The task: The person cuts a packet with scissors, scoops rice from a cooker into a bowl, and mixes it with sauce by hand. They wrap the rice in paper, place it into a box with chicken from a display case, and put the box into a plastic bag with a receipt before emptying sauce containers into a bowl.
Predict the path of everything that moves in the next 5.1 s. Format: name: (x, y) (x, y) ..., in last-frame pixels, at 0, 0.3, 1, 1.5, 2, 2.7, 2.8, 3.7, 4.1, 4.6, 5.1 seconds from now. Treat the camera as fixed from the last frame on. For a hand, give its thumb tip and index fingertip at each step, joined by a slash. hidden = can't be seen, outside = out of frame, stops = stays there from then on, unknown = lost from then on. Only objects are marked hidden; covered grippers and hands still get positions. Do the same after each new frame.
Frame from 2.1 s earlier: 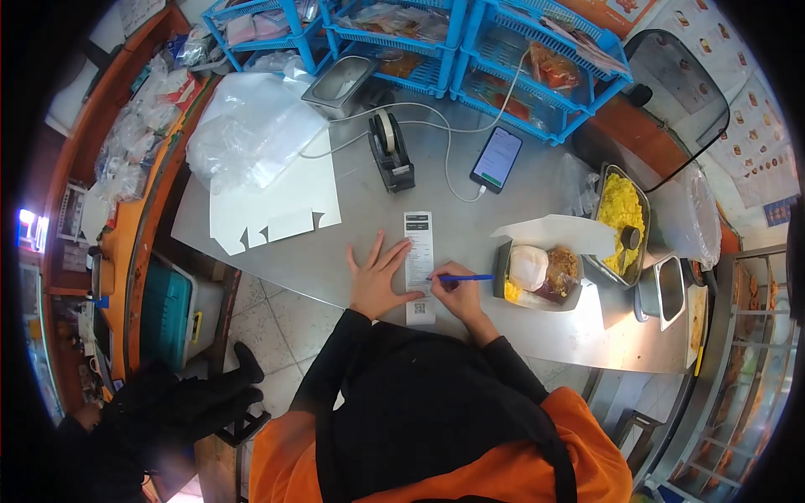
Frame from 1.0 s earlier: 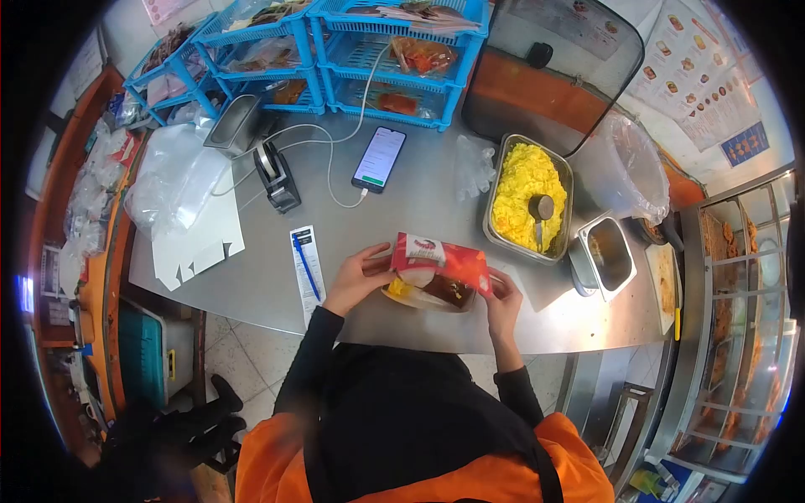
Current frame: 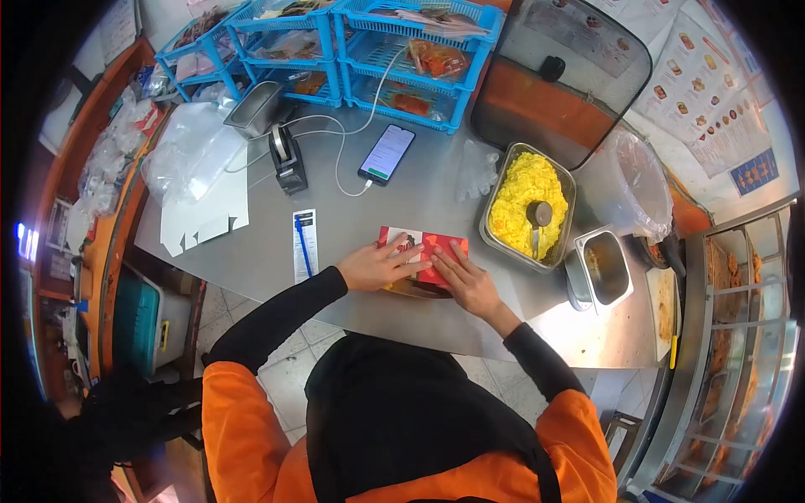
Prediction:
red cardboard meal box: (423, 260) (422, 262) (209, 249) (199, 247) (195, 249) (182, 250) (181, 250) (171, 242) (155, 230) (143, 218) (143, 218)
white printed receipt: (306, 253) (306, 253) (306, 253) (306, 253) (306, 253) (306, 253) (306, 253) (306, 253) (306, 253) (306, 253) (245, 193)
left hand: (399, 276)/(428, 260) (405, 289)/(425, 264) (227, 276)/(220, 257) (229, 275)/(220, 254) (230, 275)/(221, 253) (228, 275)/(219, 254) (228, 276)/(219, 253) (230, 275)/(225, 248) (225, 261)/(203, 234) (245, 241)/(241, 222) (249, 192)/(221, 160)
right hand: (439, 297)/(434, 255) (441, 290)/(436, 265) (283, 162)/(287, 167) (293, 188)/(299, 196) (294, 182)/(308, 193) (299, 192)/(310, 184) (285, 186)/(294, 180) (235, 248)/(243, 220) (284, 159)/(293, 159) (309, 194)/(309, 192) (234, 165)/(226, 161)

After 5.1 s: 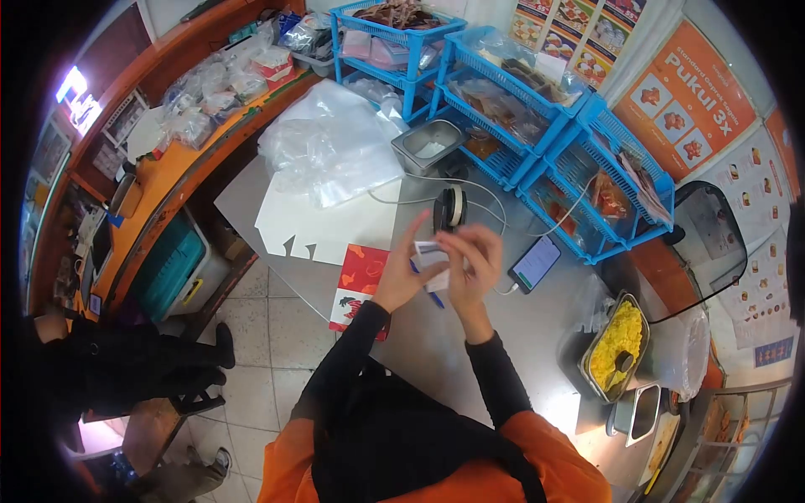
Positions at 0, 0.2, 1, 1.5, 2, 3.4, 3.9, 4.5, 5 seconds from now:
red cardboard meal box: (360, 289) (360, 289) (360, 289) (360, 289) (370, 254) (376, 265) stops
white printed receipt: (434, 264) (371, 283) (387, 275) (388, 279) (385, 263) (375, 259) stops
clear plastic carrier bag: hidden hidden hidden hidden hidden (347, 97) (331, 115) (283, 137) (265, 227)
left hand: (440, 266)/(419, 211) (375, 295)/(349, 255) (393, 321)/(389, 297) (387, 330)/(384, 318) (358, 243)/(361, 233) (322, 110)/(339, 73) (313, 121)/(318, 111) (306, 168)/(297, 144) (195, 228)/(187, 202)
right hand: (449, 239)/(447, 231) (394, 229)/(395, 221) (452, 252)/(457, 253) (404, 324)/(400, 334) (401, 312)/(425, 314) (388, 60)/(379, 69) (391, 75)/(403, 80) (303, 140)/(308, 153) (361, 178)/(375, 210)

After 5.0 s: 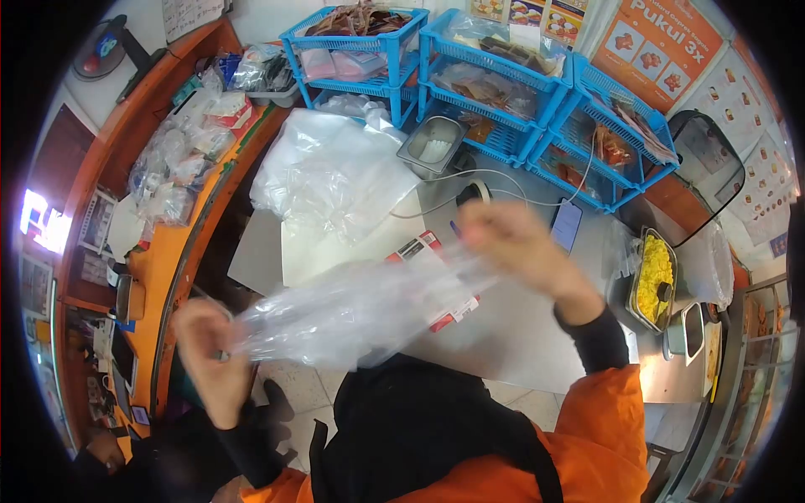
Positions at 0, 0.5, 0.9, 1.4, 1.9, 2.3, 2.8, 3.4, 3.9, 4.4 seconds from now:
red cardboard meal box: (434, 282) (434, 282) (429, 253) (291, 278) (277, 258) (221, 215) (233, 216) (225, 225) (290, 251) (269, 255)
white printed receipt: (439, 277) (439, 277) (432, 242) (290, 270) (269, 243) (212, 203) (225, 206) (214, 215) hidden hidden
clear plastic carrier bag: (352, 312) (346, 313) (351, 320) (275, 266) (269, 255) (223, 208) (243, 210) (232, 219) (264, 268) (280, 240)
small clear plastic packet: hidden hidden hidden hidden hidden hidden (384, 113) (340, 92) (242, 258) hidden
left hand: (249, 331)/(230, 311) (277, 296)/(279, 280) (269, 313)/(260, 309) (236, 242)/(245, 232) (206, 272)/(213, 219) (181, 240)/(197, 180) (202, 225)/(216, 173) (200, 222)/(210, 168) (174, 253)/(174, 196) (276, 261)/(286, 227)
right hand: (455, 231)/(471, 256) (411, 284)/(426, 222) (421, 285)/(438, 220) (300, 303)/(297, 236) (294, 284)/(284, 249) (328, 104)/(334, 110) (387, 104)/(388, 104) (352, 90)/(354, 91) (238, 255)/(241, 247) (283, 245)/(301, 201)

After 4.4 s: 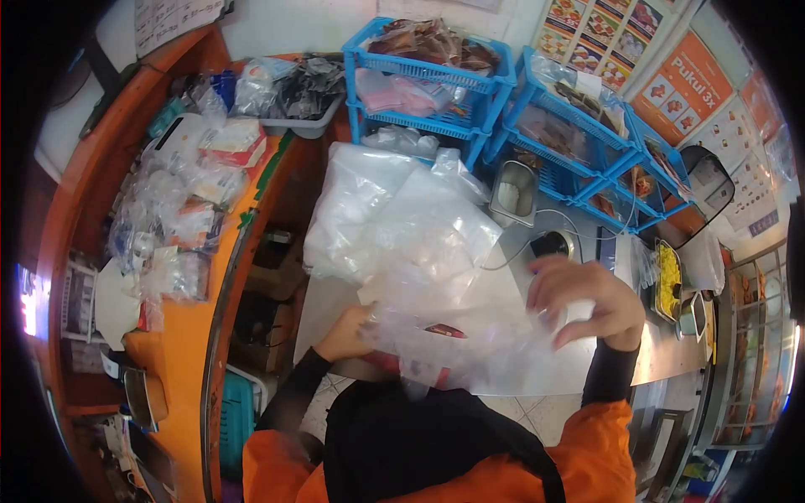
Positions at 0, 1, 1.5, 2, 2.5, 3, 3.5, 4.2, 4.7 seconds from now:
red cardboard meal box: (415, 353) (482, 352) (484, 331) (478, 327) (469, 322) (477, 337) (465, 355) (464, 346) (394, 395)
clear plastic carrier bag: (447, 340) (464, 344) (497, 332) (453, 311) (444, 329) (445, 328) (444, 331) (447, 328) (363, 359)
left hand: (389, 347)/(393, 306) (489, 347)/(477, 328) (504, 337)/(503, 320) (468, 313)/(448, 303) (461, 336)/(450, 331) (464, 336)/(453, 326) (465, 337)/(457, 327) (450, 322)/(430, 309) (365, 362)/(355, 360)
right hand: (563, 371)/(549, 317) (500, 188)/(498, 186) (516, 172)/(517, 169) (493, 369)/(493, 366) (458, 346)/(471, 345) (477, 341)/(478, 338) (474, 337)/(477, 319) (472, 347)/(470, 341) (393, 375)/(394, 367)

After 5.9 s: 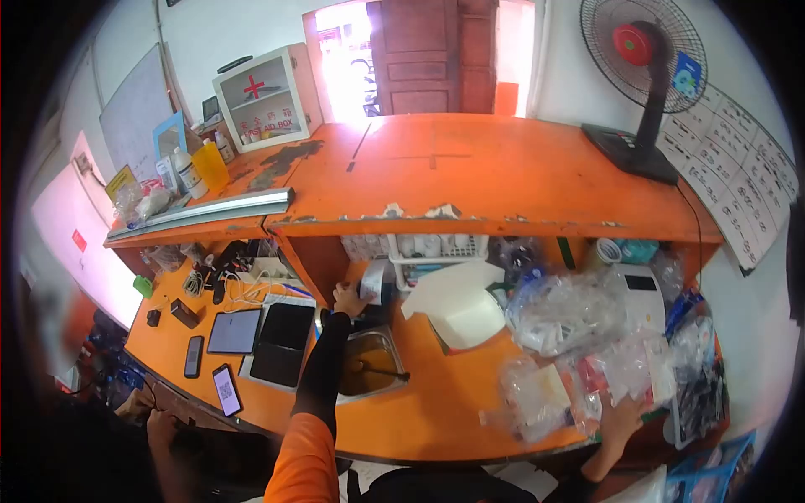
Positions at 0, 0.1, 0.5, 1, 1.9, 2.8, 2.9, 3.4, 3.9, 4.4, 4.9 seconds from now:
long white order receipt: (372, 282) (377, 280) (304, 296) (364, 344) (352, 447) (379, 410) (385, 411) (347, 416) (413, 413) (398, 428) (395, 422)
small receipt stub: hidden hidden hidden hidden hidden hidden hidden (438, 478) (454, 394) (491, 283) hidden
left hand: (370, 295)/(357, 278) (372, 294)/(362, 278) (323, 305)/(314, 303) (346, 302)/(383, 287) (315, 394)/(346, 362) (392, 409)/(394, 378) (403, 410)/(396, 381) (352, 416)/(362, 401) (427, 410)/(426, 400) (399, 419)/(411, 414) (396, 417)/(401, 396)
right hand: (602, 392)/(624, 390) (608, 380)/(628, 382) (608, 366)/(627, 371) (496, 370)/(496, 339) (408, 487)/(411, 481) (415, 429)/(415, 414) (414, 422)/(412, 414) (413, 454)/(415, 456) (447, 383)/(450, 370) (499, 283)/(499, 280) (559, 319)/(560, 319)

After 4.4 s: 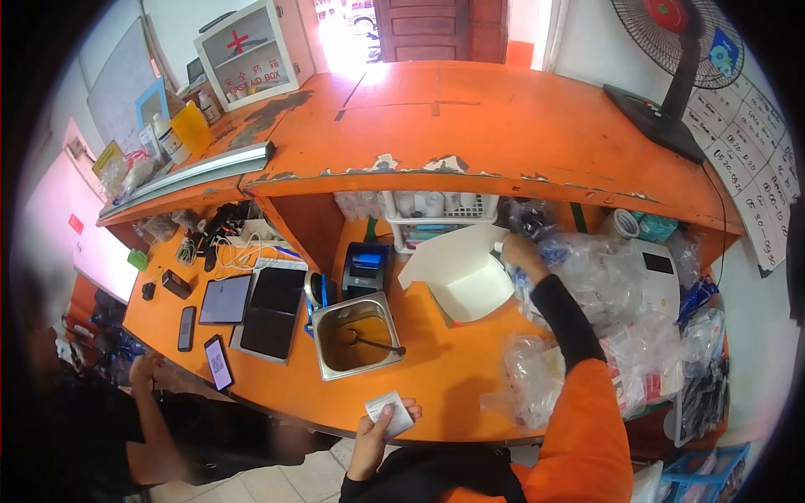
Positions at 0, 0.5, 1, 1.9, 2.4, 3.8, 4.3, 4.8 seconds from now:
long white order receipt: (390, 414) (386, 409) (359, 426) (338, 470) outside hidden hidden hidden
clear bag of paper scraps: (576, 277) (570, 290) (559, 268) (567, 281) hidden hidden hidden hidden
left hand: (391, 404)/(405, 398) (387, 405)/(394, 378) (359, 423)/(361, 408) (341, 488)/(331, 443) outside unknown
right hand: (508, 249)/(507, 245) (573, 295)/(573, 295) (588, 238)/(598, 225) (590, 258)/(605, 252) outside unknown

